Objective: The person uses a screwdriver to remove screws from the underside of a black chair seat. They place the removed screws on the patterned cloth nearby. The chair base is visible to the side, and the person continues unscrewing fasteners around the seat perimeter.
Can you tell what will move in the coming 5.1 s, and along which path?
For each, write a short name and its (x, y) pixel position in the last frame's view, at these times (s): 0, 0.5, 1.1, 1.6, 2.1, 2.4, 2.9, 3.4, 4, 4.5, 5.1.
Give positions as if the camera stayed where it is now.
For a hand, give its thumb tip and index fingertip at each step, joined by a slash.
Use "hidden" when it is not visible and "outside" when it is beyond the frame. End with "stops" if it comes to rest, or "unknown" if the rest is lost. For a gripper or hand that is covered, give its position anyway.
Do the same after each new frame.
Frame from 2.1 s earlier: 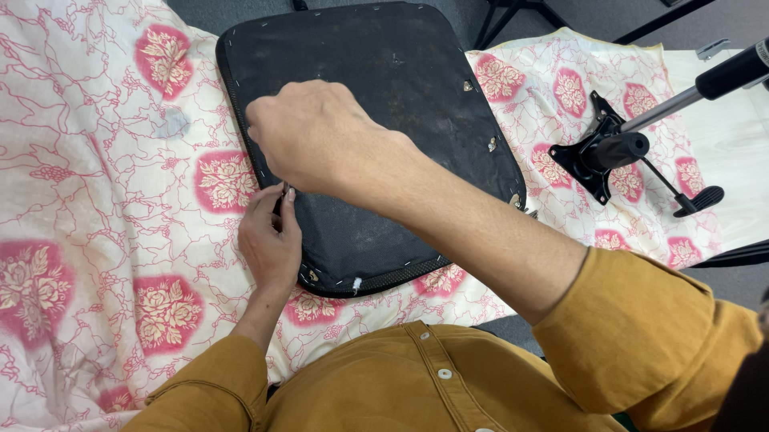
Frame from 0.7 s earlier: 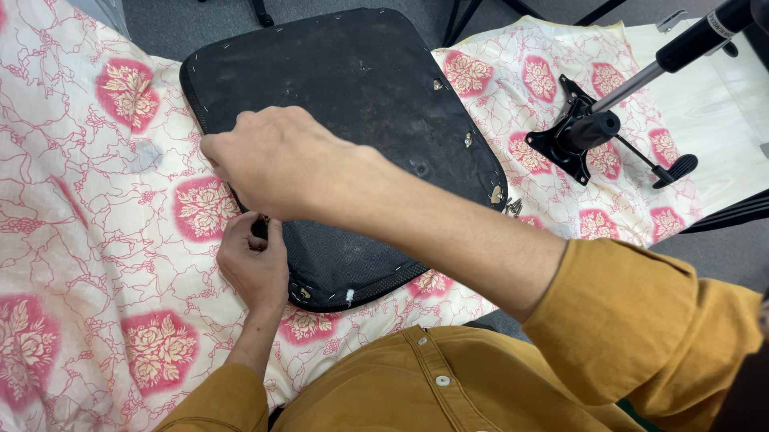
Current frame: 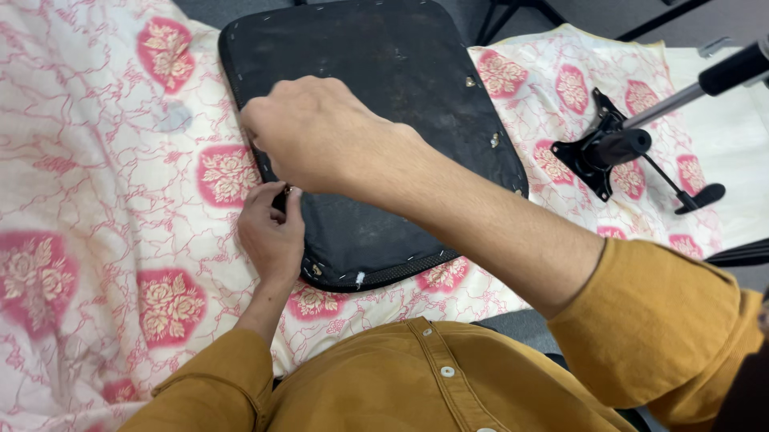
black-handled screwdriver: hidden (284, 157) hidden hidden hidden hidden (292, 165) (289, 163) (285, 160) (278, 141) (288, 158)
left hand: (296, 190)/(284, 186) (295, 194)/(290, 189) (292, 192)/(285, 188) (296, 195)/(285, 199) (293, 193)/(284, 199) (293, 194)/(287, 189) (296, 190)/(288, 189) (301, 190)/(289, 203) (295, 185)/(286, 185) stops
right hand: (267, 147)/(271, 138) (294, 161)/(283, 157) (240, 143)/(293, 146) (255, 146)/(253, 135) (248, 120)/(251, 110) (250, 116)/(259, 109) (251, 131)/(299, 131) (244, 137)/(248, 124) (247, 108)/(293, 119) (287, 138)/(270, 127) (263, 136)/(279, 124)

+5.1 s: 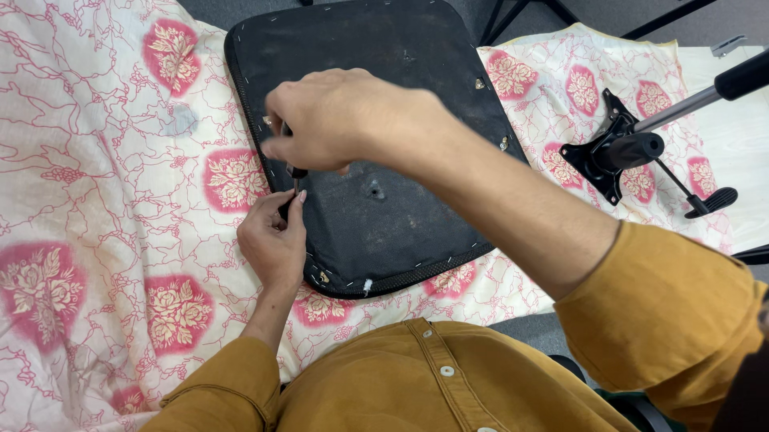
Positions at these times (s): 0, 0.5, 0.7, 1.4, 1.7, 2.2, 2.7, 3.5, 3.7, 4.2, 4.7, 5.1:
black-handled screwdriver: (296, 168) (297, 175) (303, 174) (277, 163) (265, 157) (274, 153) (282, 149) (295, 146) (297, 149) (292, 164) (279, 176) (284, 168)
right hand: (271, 147)/(288, 133) (294, 147)/(294, 145) (286, 139)/(304, 140) (199, 143)/(214, 177) (216, 170)/(221, 145) (231, 140)/(247, 158) (277, 161)/(274, 138) (286, 126)/(287, 109) (306, 126)/(288, 114) (279, 154)/(297, 125) (266, 149)/(266, 140) (286, 152)/(271, 128)

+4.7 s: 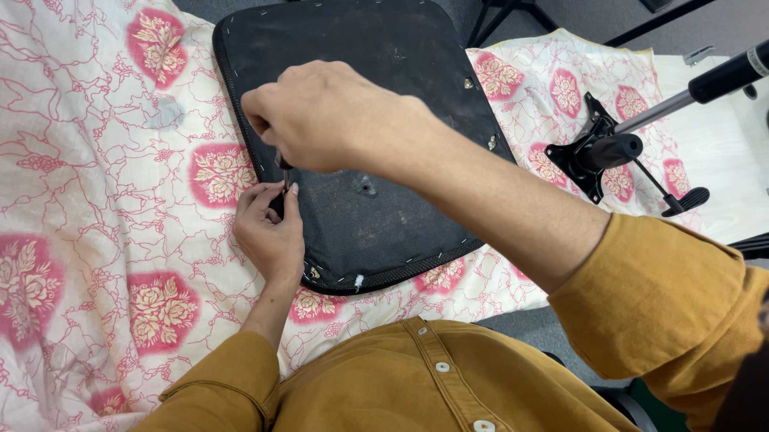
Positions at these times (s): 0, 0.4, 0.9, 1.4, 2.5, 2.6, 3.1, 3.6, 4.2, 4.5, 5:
black-handled screwdriver: (284, 162) (288, 154) hidden hidden hidden (280, 145) hidden hidden (289, 164) (297, 166) (293, 153)
right hand: (272, 135)/(272, 126) (291, 138)/(276, 114) (255, 137)/(296, 137) (292, 155)/(276, 143) (265, 156)/(285, 140) (280, 155)/(277, 142) (260, 145)/(296, 141) (245, 140)/(318, 147) (290, 142)/(286, 133) (271, 113)/(308, 127) (300, 143)/(285, 126)

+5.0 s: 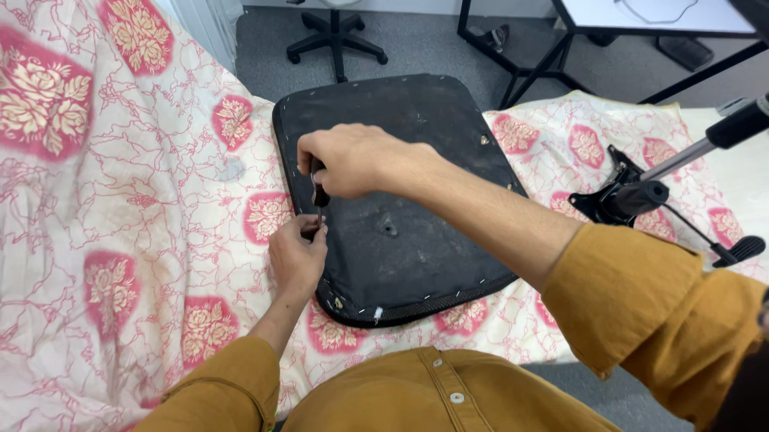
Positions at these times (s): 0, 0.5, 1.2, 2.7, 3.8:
black-handled screwdriver: (320, 190) (335, 204) (333, 201) (332, 198) (322, 178)
left hand: (323, 226)/(318, 219) (327, 232)/(320, 225) (335, 235)/(318, 232) stops
right hand: (325, 181)/(314, 170) (313, 169)/(354, 177) (316, 169)/(340, 170) (318, 186)/(333, 169) (283, 167)/(283, 164)

